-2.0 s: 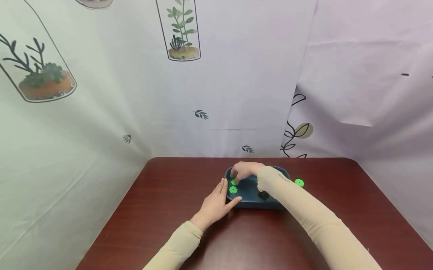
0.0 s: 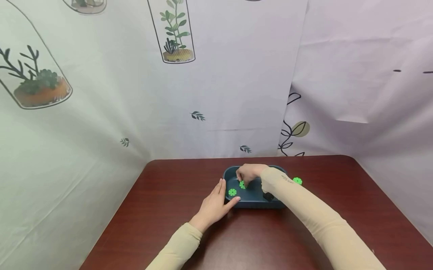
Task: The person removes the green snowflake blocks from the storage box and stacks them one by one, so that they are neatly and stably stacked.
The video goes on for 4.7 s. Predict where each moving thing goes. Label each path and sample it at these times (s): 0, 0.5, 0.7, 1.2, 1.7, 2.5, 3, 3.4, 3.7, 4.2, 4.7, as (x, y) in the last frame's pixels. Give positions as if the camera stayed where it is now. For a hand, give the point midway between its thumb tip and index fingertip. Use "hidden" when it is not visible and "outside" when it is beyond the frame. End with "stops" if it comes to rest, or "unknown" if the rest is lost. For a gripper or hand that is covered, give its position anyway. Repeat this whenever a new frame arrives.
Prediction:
green snowflake block: (243, 184) (241, 183) (241, 183) (245, 179) (257, 172) (273, 163) (286, 164) (294, 167) (297, 172) (298, 179) (297, 180)
right hand: (241, 187) (238, 184) (238, 183) (243, 178) (254, 172) (273, 163) (286, 162) (294, 166) (297, 171) (299, 177) (299, 178)

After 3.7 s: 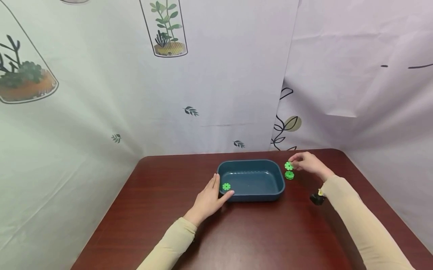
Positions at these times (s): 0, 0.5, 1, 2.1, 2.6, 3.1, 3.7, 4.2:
right hand: (289, 165) (291, 171) (291, 172) (287, 178) (287, 179) (287, 179) (286, 172) (274, 160)

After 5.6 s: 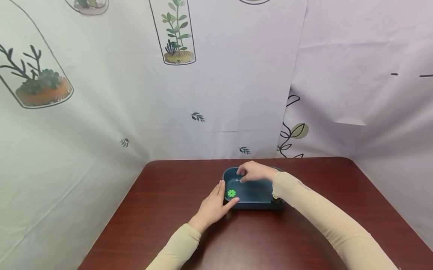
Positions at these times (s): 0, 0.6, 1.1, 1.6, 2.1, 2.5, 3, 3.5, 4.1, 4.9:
green snowflake block: (231, 194) (231, 194) (231, 193) (231, 194) (232, 195) (232, 196) (232, 195) (232, 193) (241, 179) (270, 169)
right hand: (236, 180) (230, 190) (228, 197) (228, 198) (229, 198) (229, 198) (229, 197) (229, 193) (238, 178) (270, 168)

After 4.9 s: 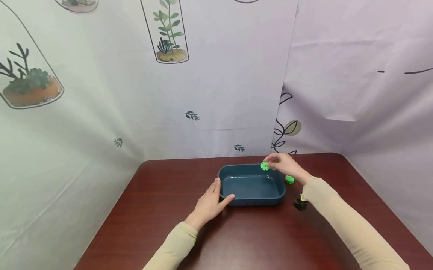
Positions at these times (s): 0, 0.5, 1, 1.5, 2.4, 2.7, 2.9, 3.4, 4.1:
green snowflake block: (265, 166) (281, 162) (290, 162) (291, 170) (290, 177) stops
right hand: (264, 165) (282, 161) (291, 161) (293, 169) (292, 176) (292, 177) (292, 177) (288, 178) (287, 183)

